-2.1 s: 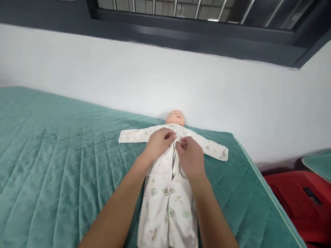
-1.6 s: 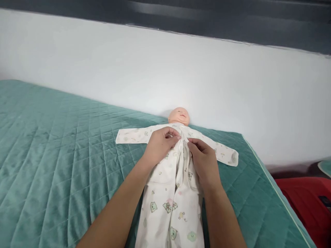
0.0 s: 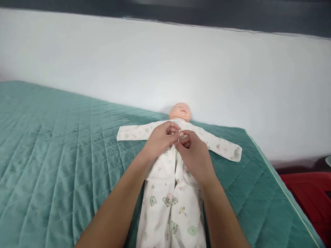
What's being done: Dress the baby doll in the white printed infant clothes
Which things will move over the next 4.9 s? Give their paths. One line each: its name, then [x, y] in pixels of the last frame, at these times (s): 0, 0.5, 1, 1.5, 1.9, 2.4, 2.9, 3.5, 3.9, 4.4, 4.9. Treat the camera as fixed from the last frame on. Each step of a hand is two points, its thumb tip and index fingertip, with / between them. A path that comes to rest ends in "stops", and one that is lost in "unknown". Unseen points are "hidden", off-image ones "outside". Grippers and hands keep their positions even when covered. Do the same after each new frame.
left hand: [183, 133]/[181, 130] [178, 136]/[180, 131] [179, 147]/[179, 149] [177, 150]/[177, 155] [181, 148]/[179, 151] [179, 150]/[182, 150] [178, 149]/[180, 150] [178, 151]/[179, 148] [173, 154]/[177, 150] [172, 154]/[175, 156] [178, 129]/[184, 125]
right hand: [177, 141]/[177, 135] [178, 143]/[179, 133] [186, 156]/[192, 160] [184, 150]/[197, 162] [182, 143]/[188, 159] [182, 144]/[185, 160] [183, 143]/[181, 155] [182, 144]/[181, 150] [180, 150]/[180, 151] [183, 150]/[180, 154] [186, 137]/[188, 128]

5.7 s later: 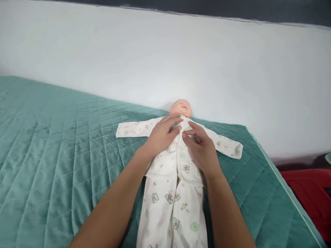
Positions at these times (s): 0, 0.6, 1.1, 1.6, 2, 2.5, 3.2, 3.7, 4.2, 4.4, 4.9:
left hand: [180, 126]/[186, 120] [181, 123]/[184, 118] [180, 123]/[184, 119] [180, 123]/[184, 119] [180, 123]/[185, 119] [179, 122]/[181, 115] [126, 138]/[118, 126] outside/[134, 222] outside outside outside
right hand: [185, 135]/[183, 135] [182, 128]/[182, 121] [181, 126]/[179, 122] [184, 121]/[178, 120] [185, 119]/[179, 120] [192, 122]/[189, 120] [235, 167]/[240, 156] outside outside outside outside

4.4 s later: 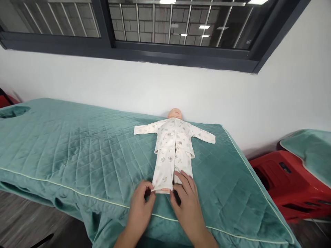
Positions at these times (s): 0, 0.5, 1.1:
left hand: [153, 189]/[154, 188] [175, 183]/[178, 179] [172, 187]/[175, 187]
right hand: [175, 190]/[172, 190] [192, 191]/[191, 184] [194, 193]/[191, 195]

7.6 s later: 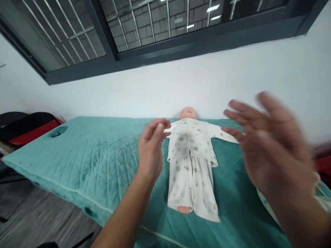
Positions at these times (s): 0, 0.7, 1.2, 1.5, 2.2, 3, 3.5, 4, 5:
white printed baby shirt: [191, 140] [190, 143] [190, 144] [190, 143] [191, 144] [190, 144] [190, 143] [191, 145] [177, 141]
left hand: [162, 123]/[164, 119] [186, 122]/[189, 120] [186, 122]/[189, 119] [186, 122]/[189, 119] [186, 123]/[191, 122] [188, 125]/[191, 126] [189, 127]/[189, 133] [189, 139]/[191, 138] [175, 118]/[176, 122]
right hand: [231, 126]/[228, 103] [191, 124]/[189, 122] [188, 126]/[187, 122] [189, 125]/[188, 122] [190, 125]/[193, 119] [191, 126]/[194, 120] [192, 126]/[194, 119] [190, 138]/[190, 121] [204, 120]/[206, 122]

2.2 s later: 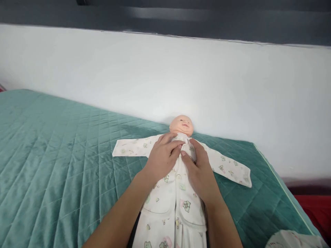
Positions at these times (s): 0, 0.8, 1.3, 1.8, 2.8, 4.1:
white printed baby shirt: [178, 177] [177, 178] [177, 178] [178, 180] [159, 170] [150, 167]
left hand: [179, 145]/[186, 143] [181, 151]/[185, 153] [182, 157]/[180, 166] [178, 182]/[181, 178] [163, 135]/[162, 140] [145, 138]/[149, 135]
right hand: [184, 151]/[190, 139] [185, 153]/[190, 140] [187, 154]/[190, 140] [180, 176]/[185, 143] [206, 147]/[206, 147] [208, 162]/[201, 146]

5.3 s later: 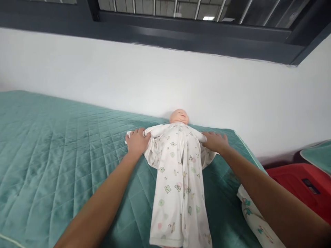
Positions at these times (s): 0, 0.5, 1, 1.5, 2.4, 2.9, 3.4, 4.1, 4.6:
white printed baby shirt: [153, 149] [153, 150] [154, 151] [157, 150] [156, 152] [152, 145] [206, 156] [202, 152] [200, 152]
baby doll: [179, 155] [181, 154] [182, 153] [189, 156] [186, 155] [184, 154] [178, 154] [171, 151] [167, 147]
left hand: [148, 133]/[145, 130] [149, 131]/[147, 130] [149, 132]/[149, 128] [144, 134]/[149, 129] [151, 135]/[152, 127] [195, 134]/[197, 134] [207, 145]/[207, 137] [202, 138]/[203, 135] [196, 131]/[198, 128]
right hand: [203, 141]/[201, 136] [176, 127]/[172, 122] [155, 135]/[154, 132] [165, 131]/[163, 129] [179, 124]/[176, 123] [205, 140]/[198, 131] [214, 139]/[210, 133] [214, 141]/[210, 135] [215, 141]/[210, 138]

